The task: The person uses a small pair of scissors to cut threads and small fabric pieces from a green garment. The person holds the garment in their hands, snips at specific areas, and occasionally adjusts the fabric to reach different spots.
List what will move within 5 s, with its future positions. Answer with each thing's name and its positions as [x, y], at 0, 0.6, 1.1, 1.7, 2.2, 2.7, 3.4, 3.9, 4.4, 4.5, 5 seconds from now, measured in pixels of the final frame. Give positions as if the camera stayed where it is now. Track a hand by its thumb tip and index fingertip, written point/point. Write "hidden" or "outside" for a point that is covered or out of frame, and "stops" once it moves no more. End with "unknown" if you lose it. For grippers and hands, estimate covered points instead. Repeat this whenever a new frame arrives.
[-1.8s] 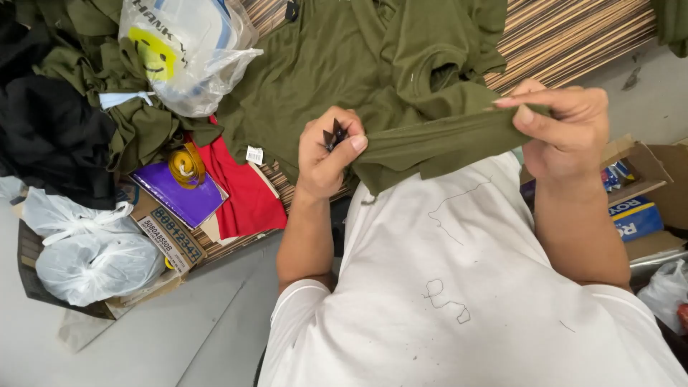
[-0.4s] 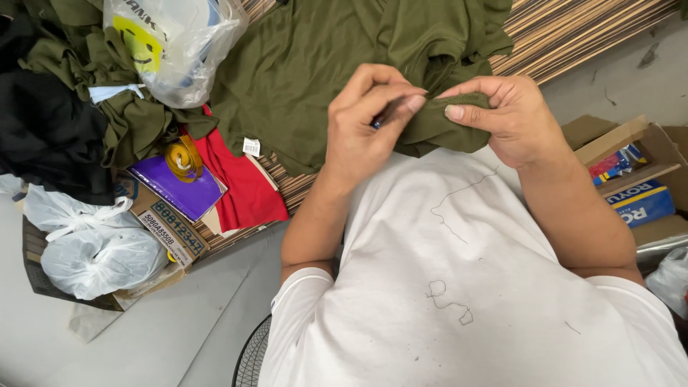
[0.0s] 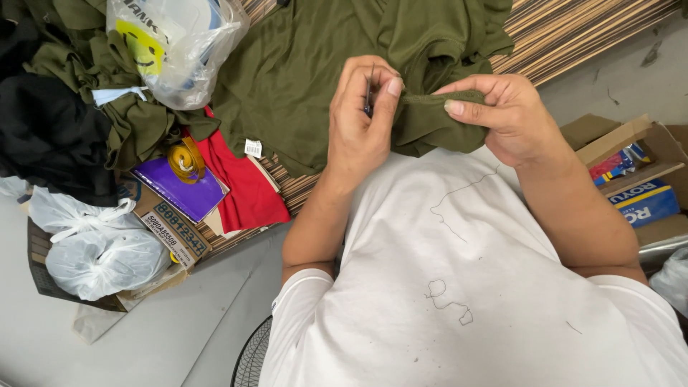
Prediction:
small blue-handled thread scissors: [369, 105] [382, 112] [392, 134] [364, 87] [385, 103] [387, 131] [371, 112] [337, 89] [410, 142] [392, 150] [366, 124]
olive green garment: [392, 70] [387, 73] [390, 43] [379, 46] [381, 42] [387, 48] [384, 50] [383, 50] [383, 47] [385, 45] [382, 50]
left hand: [392, 83]/[393, 89] [407, 105]/[406, 118] [413, 132]/[413, 129] [387, 84]/[386, 104] [400, 99]/[401, 112] [412, 132]/[396, 143] [390, 81]/[388, 111] [353, 65]/[364, 92] [426, 148]/[408, 145] [422, 157]/[395, 157] [408, 124]/[374, 140]
right hand: [448, 110]/[439, 94] [414, 114]/[422, 108] [399, 129]/[405, 113] outside [408, 93]/[420, 77] [417, 145]/[411, 136] [429, 119]/[429, 116] [448, 119]/[438, 124] [460, 114]/[455, 119] [448, 123]/[447, 121] [469, 134]/[461, 144]

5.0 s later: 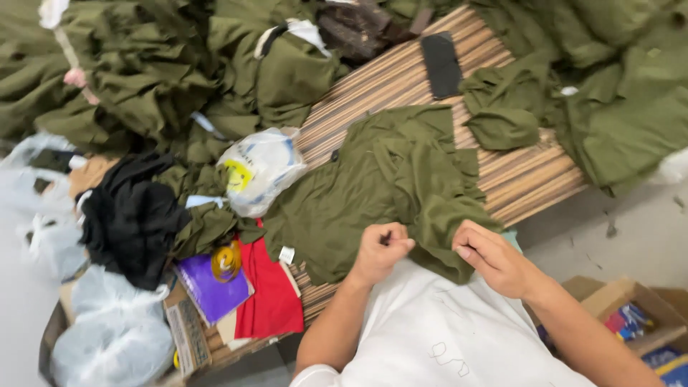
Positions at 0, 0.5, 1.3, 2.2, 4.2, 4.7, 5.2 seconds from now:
small blue-handled thread scissors: [385, 239] [385, 226] [377, 217] hidden hidden hidden [400, 234]
olive green garment: [398, 191] [392, 191] [391, 195] [383, 197] [387, 189] [400, 198] [409, 192]
left hand: [415, 241]/[390, 251] [416, 222]/[390, 235] [407, 212]/[379, 225] [442, 225]/[450, 228] [420, 212]/[423, 201] [420, 226]/[413, 215] [417, 224]/[420, 218]
right hand: [459, 245]/[455, 255] [452, 246]/[457, 248] [458, 243]/[450, 238] [442, 237]/[437, 209] [559, 216]/[569, 185] [475, 199]/[470, 198] [482, 206]/[480, 200]

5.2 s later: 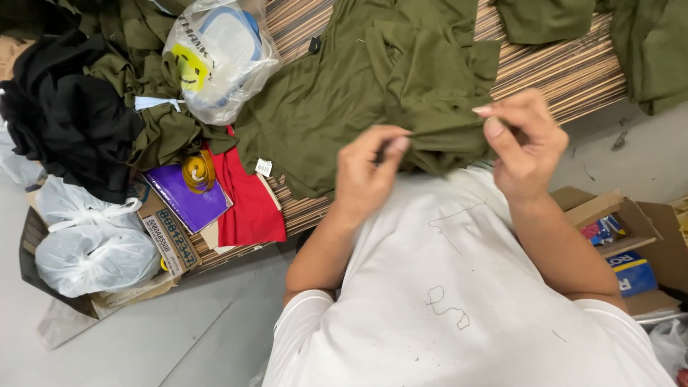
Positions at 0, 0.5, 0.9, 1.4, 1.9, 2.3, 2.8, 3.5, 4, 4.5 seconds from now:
small blue-handled thread scissors: [381, 153] [367, 136] [393, 137] [433, 137] [432, 137] [429, 135] [429, 134] [425, 136] [423, 139] [412, 152]
left hand: [402, 141]/[407, 133] [389, 132]/[393, 135] [410, 138]/[404, 93] [435, 154]/[428, 116] [435, 152]/[428, 114] [432, 151]/[425, 114] [431, 151]/[424, 113] [428, 152]/[422, 115] [429, 151]/[417, 115] [424, 153]/[415, 120]
right hand: [488, 121]/[486, 111] [485, 144]/[483, 147] [462, 112]/[470, 106] [462, 113]/[460, 106] [463, 116]/[461, 110] [460, 119]/[460, 112] [457, 121]/[457, 114] [455, 123]/[455, 118] [439, 140]/[451, 119] [426, 140]/[427, 132]

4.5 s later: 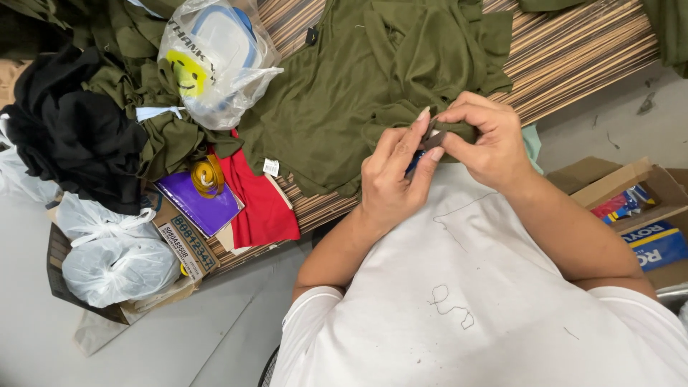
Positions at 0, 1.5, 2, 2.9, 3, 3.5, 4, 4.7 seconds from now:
small blue-handled thread scissors: [423, 148] [390, 149] [400, 136] [395, 130] [396, 131] [394, 150] [327, 147] [403, 137]
olive green garment: [398, 86] [393, 85] [375, 75] [378, 85] [382, 83] [358, 88] [384, 107] [387, 92]
left hand: [434, 148]/[423, 115] [410, 152]/[404, 119] [411, 134]/[408, 110] [411, 129]/[411, 114] [412, 130]/[411, 124] [410, 149]/[414, 143] [347, 143]/[360, 151] [420, 134]/[418, 117]
right hand: [436, 131]/[437, 123] [433, 152]/[432, 124] [442, 117]/[444, 113] [433, 117]/[432, 120] [431, 119]/[429, 122] [430, 137]/[425, 133] [512, 98]/[515, 103] [447, 114]/[440, 113]

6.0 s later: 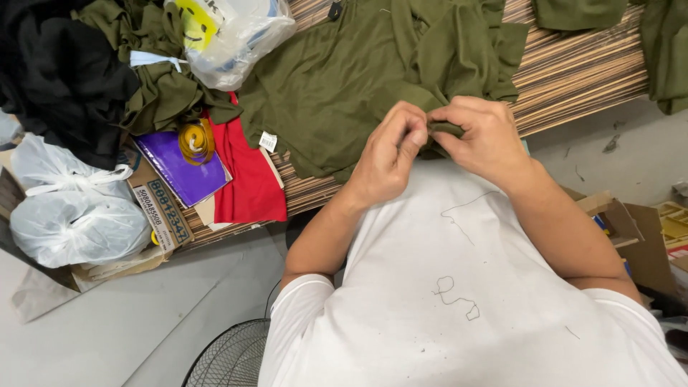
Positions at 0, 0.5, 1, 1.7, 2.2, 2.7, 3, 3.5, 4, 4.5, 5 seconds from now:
small blue-handled thread scissors: hidden hidden [366, 102] [385, 95] [387, 75] [403, 79] [407, 76] [409, 74] [402, 89] [431, 134] [431, 129]
olive green garment: [403, 81] [401, 77] [412, 66] [414, 65] [421, 65] [407, 46] [399, 53] [399, 57] [398, 58] [408, 60] [406, 65]
left hand: [420, 130]/[421, 140] [413, 131]/[415, 143] [373, 74]/[382, 89] [400, 72]/[408, 86] [410, 63]/[410, 77] [424, 66]/[424, 77] [427, 64]/[428, 79] [424, 75]/[423, 86] [415, 85]/[413, 93] [438, 148]/[417, 147] [446, 142]/[431, 141]

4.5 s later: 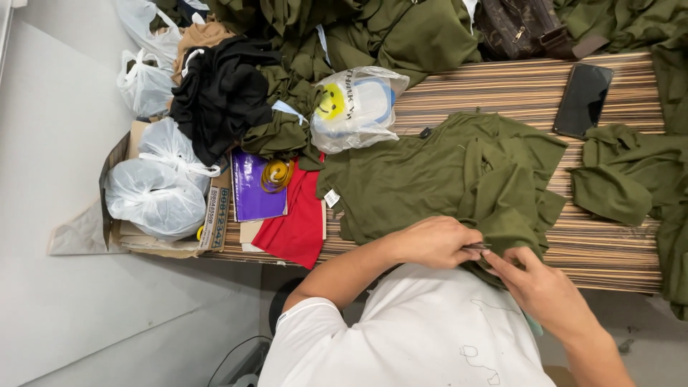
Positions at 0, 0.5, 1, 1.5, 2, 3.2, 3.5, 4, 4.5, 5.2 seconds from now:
small blue-handled thread scissors: [475, 246] [478, 241] [473, 229] [469, 217] [442, 207] [464, 259] [445, 233] [317, 173] [333, 185] [391, 172]
olive green garment: [473, 188] [473, 190] [473, 193] [473, 190] [471, 189] [468, 205] [470, 203] [460, 210] [469, 205] [467, 194]
left hand: [477, 259]/[460, 252] [487, 255]/[474, 251] [468, 233]/[464, 239] [488, 219]/[481, 235] [457, 194]/[447, 210] [483, 261]/[490, 249] [464, 232]/[468, 232] [309, 150]/[308, 156] [332, 159]/[326, 156] [409, 143]/[396, 143]
right hand: [501, 276]/[488, 253] [492, 265]/[494, 259] [507, 264]/[498, 247] [497, 261]/[500, 243] [497, 268]/[502, 255] [501, 270]/[501, 266] [516, 273]/[515, 271] [537, 282]/[527, 279] [428, 253]/[430, 224] [474, 222]/[451, 239]

